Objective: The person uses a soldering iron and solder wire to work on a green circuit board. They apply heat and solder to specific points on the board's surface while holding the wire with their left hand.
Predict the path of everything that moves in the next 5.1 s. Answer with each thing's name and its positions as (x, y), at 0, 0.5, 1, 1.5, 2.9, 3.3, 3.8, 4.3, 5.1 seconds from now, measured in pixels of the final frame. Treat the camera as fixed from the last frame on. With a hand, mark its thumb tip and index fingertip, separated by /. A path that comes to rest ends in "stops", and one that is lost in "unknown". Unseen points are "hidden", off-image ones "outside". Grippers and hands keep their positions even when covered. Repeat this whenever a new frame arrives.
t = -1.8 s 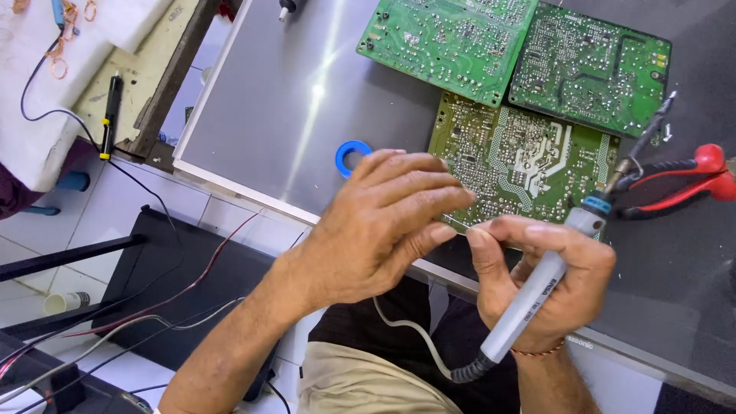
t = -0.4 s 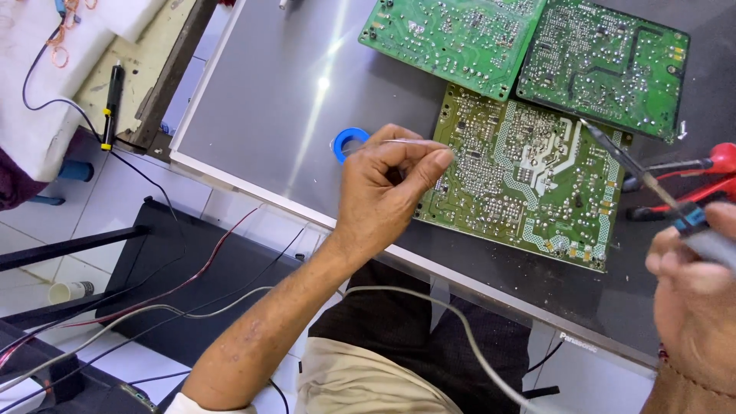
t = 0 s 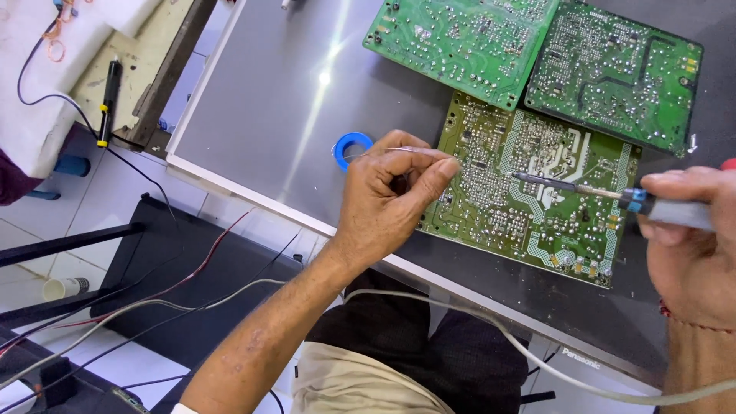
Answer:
grey soldering iron: (644, 204) (621, 165) (588, 188) (580, 187) (580, 189) (578, 190) (578, 189) (582, 188) (577, 192)
left hand: (453, 166)/(452, 181) (442, 156)/(451, 152) (455, 163)/(458, 163) (457, 166)/(458, 170) (455, 167)/(458, 172) (456, 167)/(459, 167) (457, 168)/(458, 170) (455, 166)/(455, 171) (456, 170)/(455, 176)
right hand: (708, 191)/(655, 191) (679, 178)/(657, 154) (632, 173)/(640, 179) (620, 171)/(625, 175) (621, 173)/(627, 178) (620, 173)/(630, 180) (616, 168)/(628, 180) (622, 173)/(630, 181) (614, 173)/(627, 186)

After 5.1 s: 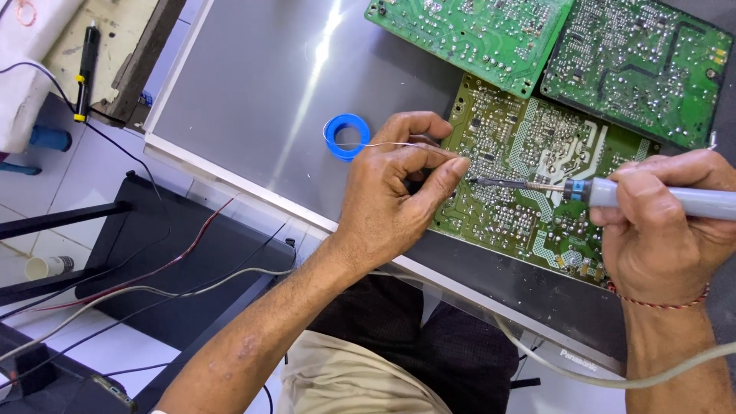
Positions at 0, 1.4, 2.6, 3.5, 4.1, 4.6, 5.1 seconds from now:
left hand: (463, 165)/(461, 171) (462, 165)/(460, 174) (469, 157)/(468, 156) stops

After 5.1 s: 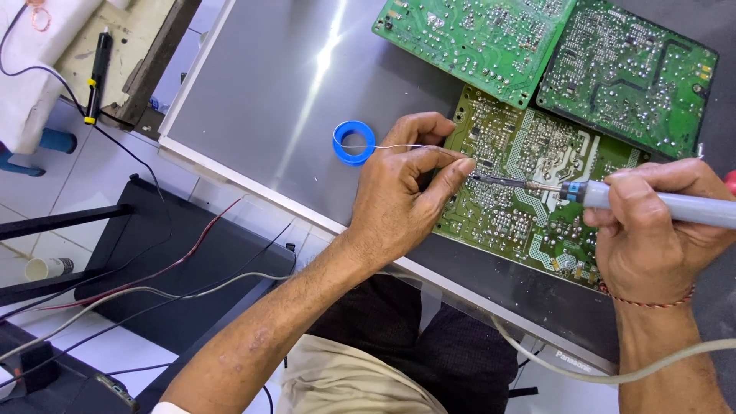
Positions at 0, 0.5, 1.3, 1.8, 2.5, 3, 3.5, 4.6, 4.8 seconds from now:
thin silver solder wire: (406, 145) (403, 142) (393, 125) (396, 126) (406, 117) stops
left hand: (469, 164)/(469, 164) (464, 160)/(465, 160) (435, 146)/(431, 148) (435, 142)/(437, 142) (452, 140)/(455, 127) (459, 148)/(449, 146) (464, 154)/(450, 156) stops

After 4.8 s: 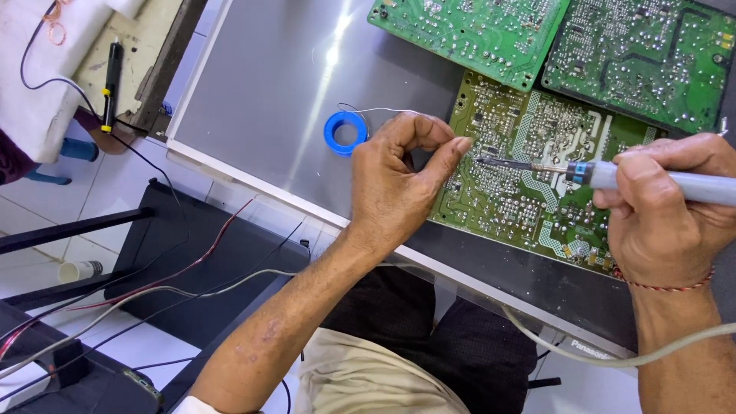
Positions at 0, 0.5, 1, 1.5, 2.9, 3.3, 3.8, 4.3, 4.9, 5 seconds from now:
grey soldering iron: (589, 174) (593, 173) (590, 175) (590, 174) (612, 181) (615, 189) (649, 179) (600, 188) stops
thin silver solder wire: (400, 110) (399, 113) (399, 114) (399, 113) (402, 113) (408, 125) (413, 128) stops
left hand: (464, 143)/(451, 146) (463, 143)/(451, 151) (463, 144)/(452, 150) (464, 143)/(450, 152) (463, 140)/(454, 155) (471, 151)/(466, 154) (474, 155)/(471, 156) stops
right hand: (631, 159)/(646, 173) (634, 158)/(646, 168) (633, 158)/(652, 172) (631, 157)/(648, 170) (663, 171)/(671, 173) (664, 179)/(679, 183) (693, 172)/(688, 172) (649, 173)/(657, 173) (649, 174)/(652, 172) (649, 177)/(649, 173)

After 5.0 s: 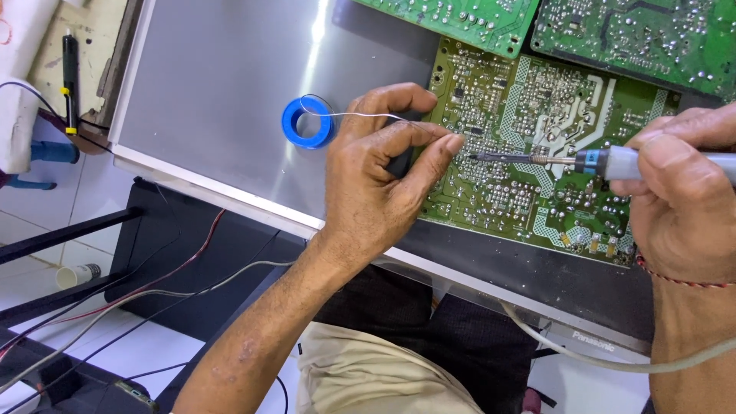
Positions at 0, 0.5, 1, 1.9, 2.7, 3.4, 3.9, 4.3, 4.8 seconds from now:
thin silver solder wire: (383, 115) (383, 115) (385, 119) (384, 118) (385, 122) (369, 111) (374, 114) (379, 128) (382, 129)
left hand: (455, 142)/(452, 139) (454, 143)/(451, 141) (458, 145)/(452, 142) (458, 146)/(454, 143) (458, 149)/(455, 141) (436, 137)/(439, 150) (443, 145)/(444, 151) (451, 157)/(448, 160) (455, 160)/(453, 157)
right hand: (659, 147)/(658, 143) (658, 140)/(657, 133) (659, 139)/(673, 137) (657, 141)/(665, 143) (659, 145)/(671, 143) (658, 142)/(666, 144) (661, 149)/(671, 146) (658, 157)/(665, 148) (650, 154)/(660, 155)

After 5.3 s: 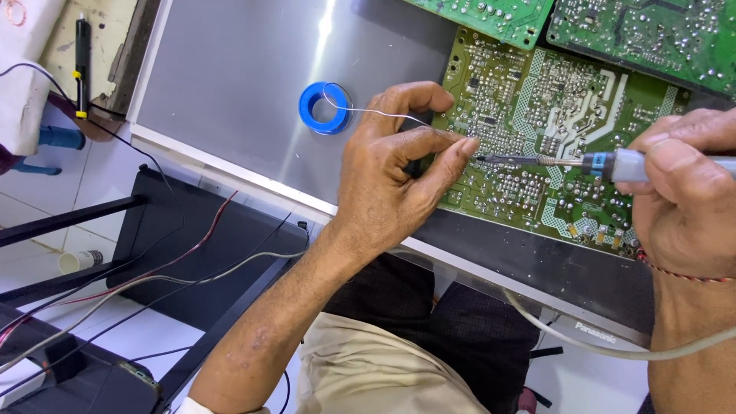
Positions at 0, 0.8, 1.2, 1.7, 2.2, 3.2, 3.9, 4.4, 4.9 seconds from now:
thin silver solder wire: (400, 115) (401, 117) (401, 117) (402, 118) (402, 119) (401, 118) (390, 106) (370, 92) (381, 112)
left hand: (470, 147)/(469, 144) (472, 149)/(471, 146) (472, 149)/(471, 146) (475, 149)/(471, 149) (476, 150)/(472, 150) (474, 149)/(470, 146) (463, 139)/(460, 141) (431, 134)/(419, 119) (448, 148)/(442, 137)

